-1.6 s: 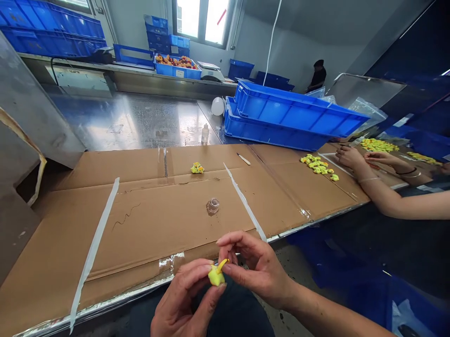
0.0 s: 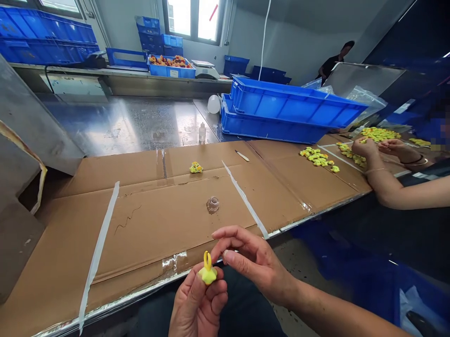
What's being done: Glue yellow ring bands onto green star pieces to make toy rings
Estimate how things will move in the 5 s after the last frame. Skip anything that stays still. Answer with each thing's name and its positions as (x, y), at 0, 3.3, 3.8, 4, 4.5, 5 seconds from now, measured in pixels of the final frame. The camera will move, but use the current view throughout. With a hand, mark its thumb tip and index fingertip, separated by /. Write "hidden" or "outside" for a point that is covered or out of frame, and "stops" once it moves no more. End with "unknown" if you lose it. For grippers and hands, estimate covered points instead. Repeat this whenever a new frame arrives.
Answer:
green star piece: hidden (197, 166) (180, 165) (179, 217) (219, 266) (214, 267)
yellow ring band: hidden hidden hidden (252, 243) (227, 259) (224, 261)
left hand: (212, 276)/(209, 262) (194, 172)/(192, 171) (185, 167)/(180, 161) (190, 221)/(179, 205) (229, 275)/(218, 252) (224, 272)/(214, 256)

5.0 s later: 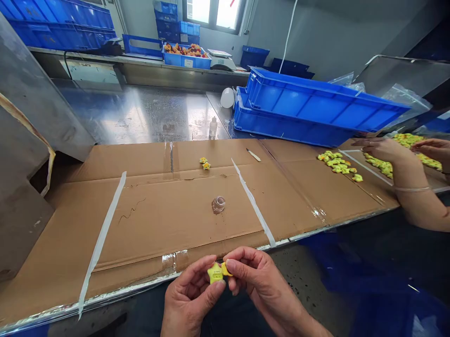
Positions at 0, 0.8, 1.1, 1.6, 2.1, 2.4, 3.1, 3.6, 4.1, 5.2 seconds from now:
green star piece: (215, 273) (212, 276) (206, 274) (197, 269) (199, 265) (200, 265) (199, 266) (200, 264) (202, 257) (203, 264)
yellow ring band: (226, 269) (223, 268) (223, 269) (227, 246) (220, 198) (219, 198) (218, 200) (221, 200) (224, 199) (204, 253)
left hand: (225, 281)/(215, 260) (217, 284)/(208, 263) (207, 280)/(202, 259) (201, 274)/(197, 257) (204, 265)/(201, 253) (204, 267)/(201, 253) (203, 266)/(200, 254) (203, 264)/(199, 252) (204, 257)/(201, 246) (209, 267)/(194, 258)
right hand: (228, 261)/(225, 264) (223, 262)/(221, 263) (221, 266)/(219, 263) (228, 239)/(226, 237) (224, 194)/(221, 199) (222, 196)/(221, 200) (221, 197)/(219, 200) (221, 194)/(222, 198) (223, 193)/(226, 195) (206, 248)/(205, 250)

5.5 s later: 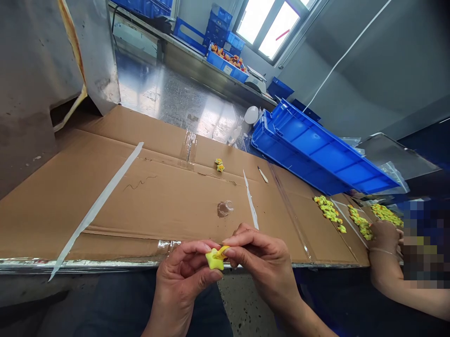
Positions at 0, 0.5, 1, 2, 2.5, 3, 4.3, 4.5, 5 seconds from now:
green star piece: (214, 260) (215, 263) (214, 266) (211, 265) (214, 275) (222, 278) (214, 275) (217, 282) (217, 295)
yellow ring band: (222, 252) (223, 255) (221, 259) (220, 253) (222, 262) (231, 269) (221, 261) (223, 268) (224, 281)
left hand: (219, 266)/(208, 252) (220, 271)/(211, 252) (220, 275)/(210, 258) (217, 269)/(207, 253) (222, 279)/(206, 260) (231, 289)/(219, 270) (216, 278)/(215, 257) (220, 286)/(217, 263) (221, 296)/(219, 272)
right hand: (224, 248)/(223, 247) (223, 253)/(221, 252) (222, 258)/(220, 260) (216, 261)/(222, 251) (217, 271)/(226, 262) (229, 272)/(231, 255) (236, 258)/(234, 248) (234, 269)/(234, 259) (237, 286)/(244, 280)

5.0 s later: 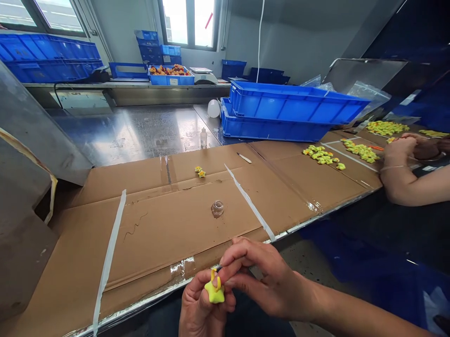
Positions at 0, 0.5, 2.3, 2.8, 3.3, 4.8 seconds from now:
green star piece: (214, 293) (217, 293) (220, 292) (206, 288) (211, 302) hidden
yellow ring band: (215, 279) (218, 281) (228, 281) (198, 278) (208, 287) hidden
left hand: (215, 293)/(215, 272) (216, 290)/(217, 273) (230, 299)/(216, 284) (206, 294)/(204, 275) (206, 302)/(211, 281) unknown
right hand: (228, 277)/(225, 271) (228, 279)/(227, 269) (229, 282)/(225, 276) (221, 270)/(211, 253) (220, 305)/(214, 271) unknown

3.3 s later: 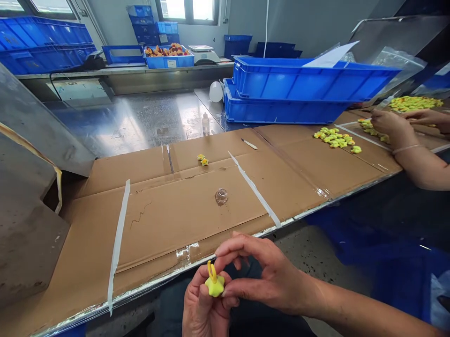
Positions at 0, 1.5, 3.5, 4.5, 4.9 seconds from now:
green star piece: (215, 286) outside hidden hidden hidden
green star piece: hidden hidden (213, 154) (205, 231) (218, 257)
yellow ring band: hidden hidden hidden (250, 240) (232, 242)
left hand: (210, 286)/(215, 266) outside (206, 187)/(207, 181) (209, 237)/(198, 222) (219, 258)/(214, 244)

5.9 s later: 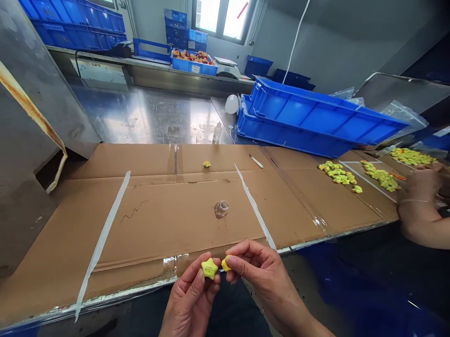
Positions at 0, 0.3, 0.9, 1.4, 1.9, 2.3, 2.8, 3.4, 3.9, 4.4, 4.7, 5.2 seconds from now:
green star piece: (210, 269) (202, 264) (188, 259) (186, 264) (187, 265) (188, 265) (189, 264) (189, 266) (190, 262) (207, 272) (209, 279) (207, 278)
yellow ring band: (226, 263) (239, 223) (225, 204) (223, 205) (222, 206) (226, 205) (228, 204) (227, 205) (234, 203) (222, 255) (209, 268) (208, 268)
left hand: (210, 272)/(207, 255) (209, 269)/(203, 251) (192, 263)/(189, 245) (192, 264)/(188, 252) (192, 264)/(189, 253) (194, 264)/(190, 253) (196, 265)/(192, 252) (197, 268)/(191, 255) (197, 262)/(193, 251) (216, 274)/(206, 256) (216, 284)/(211, 262) (214, 281)/(209, 260)
right hand: (226, 256)/(227, 257) (240, 216)/(240, 219) (227, 199)/(223, 203) (225, 201)/(223, 205) (224, 202)/(222, 206) (225, 199)/(226, 201) (226, 198)/(228, 200) (227, 201)/(228, 203) (232, 198)/(235, 201) (220, 246)/(223, 244) (207, 265)/(212, 259) (207, 266)/(211, 261)

